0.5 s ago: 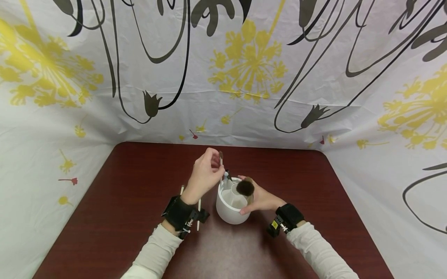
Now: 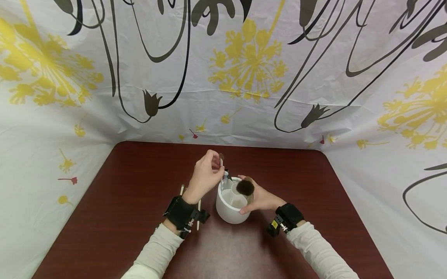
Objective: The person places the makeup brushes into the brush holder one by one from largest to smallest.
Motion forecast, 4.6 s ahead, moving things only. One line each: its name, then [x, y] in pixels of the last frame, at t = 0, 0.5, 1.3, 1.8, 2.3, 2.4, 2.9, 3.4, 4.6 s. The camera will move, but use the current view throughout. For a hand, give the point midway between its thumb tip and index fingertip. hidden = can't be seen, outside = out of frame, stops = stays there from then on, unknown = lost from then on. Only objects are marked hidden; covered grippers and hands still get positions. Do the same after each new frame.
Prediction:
left hand: [223, 164] [222, 168] [223, 173] [224, 175] [225, 178] [223, 176] [208, 172] [191, 174] [186, 190]

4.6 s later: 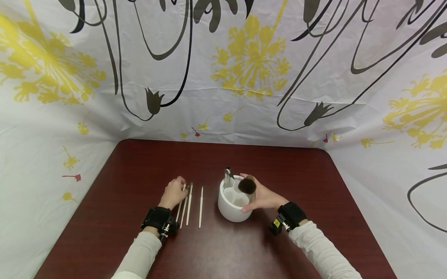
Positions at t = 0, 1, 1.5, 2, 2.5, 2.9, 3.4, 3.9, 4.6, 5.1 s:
white makeup brush with angled dark tip: [189, 205] [188, 205] [190, 204] [191, 204] [192, 202] [193, 200] [197, 195] [203, 190] [212, 181] [215, 172]
left hand: [188, 188] [195, 193] [196, 195] [197, 195] [198, 193] [198, 190] [203, 183] [208, 179] [216, 170] [216, 162]

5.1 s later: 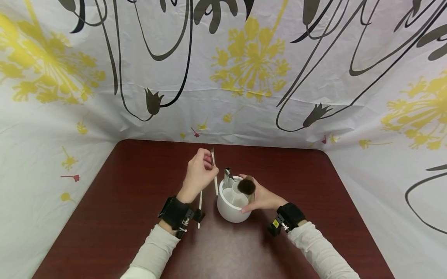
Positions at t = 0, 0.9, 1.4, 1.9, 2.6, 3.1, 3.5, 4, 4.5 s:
white makeup brush with angled dark tip: [214, 172] [220, 167] [221, 169] [221, 172] [222, 175] [224, 178] [226, 179] hidden hidden
left hand: [215, 162] [221, 160] [221, 162] [221, 167] [223, 175] [224, 176] [225, 180] [216, 176] [192, 172]

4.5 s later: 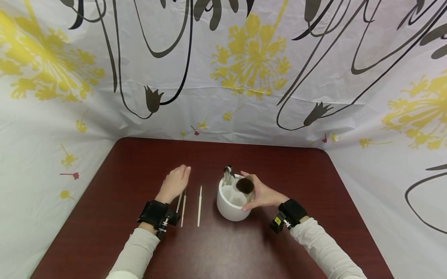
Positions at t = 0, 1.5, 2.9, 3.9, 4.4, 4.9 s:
white makeup brush with flat brown tip: [179, 202] [179, 202] [177, 202] [185, 189] [195, 185] [209, 177]
left hand: [191, 171] [179, 192] [183, 195] [188, 183] [199, 180] [212, 173]

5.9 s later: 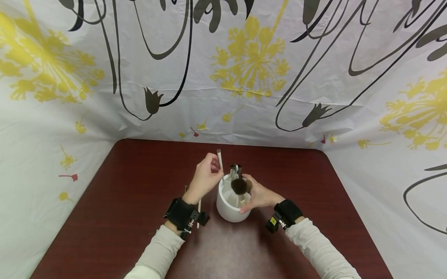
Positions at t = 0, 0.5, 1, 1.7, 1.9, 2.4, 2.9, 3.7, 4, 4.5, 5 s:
white makeup brush with flat brown tip: [221, 169] [222, 170] [223, 171] [226, 181] stops
thin makeup brush with metal ferrule: [186, 189] [186, 189] [186, 189] [186, 189] [186, 189] [186, 189] [186, 189] [186, 189] [185, 202] [186, 202] [186, 199]
left hand: [222, 167] [223, 168] [224, 169] [226, 172] [224, 172] [210, 173] [193, 183] [187, 195] [186, 196] [187, 198] [190, 194]

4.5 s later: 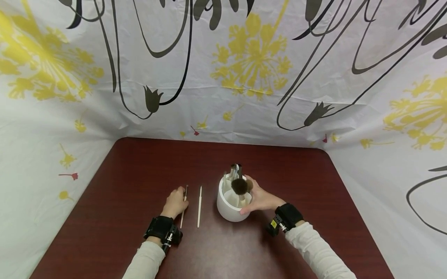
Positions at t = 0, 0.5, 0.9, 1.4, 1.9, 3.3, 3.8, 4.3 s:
thin makeup brush with metal ferrule: [184, 207] [184, 204] [190, 195] [197, 187] [204, 181] [219, 170] [219, 171] [222, 174]
left hand: [187, 197] [190, 193] [196, 185] [203, 178] [208, 172] [220, 167] [220, 168] [222, 171]

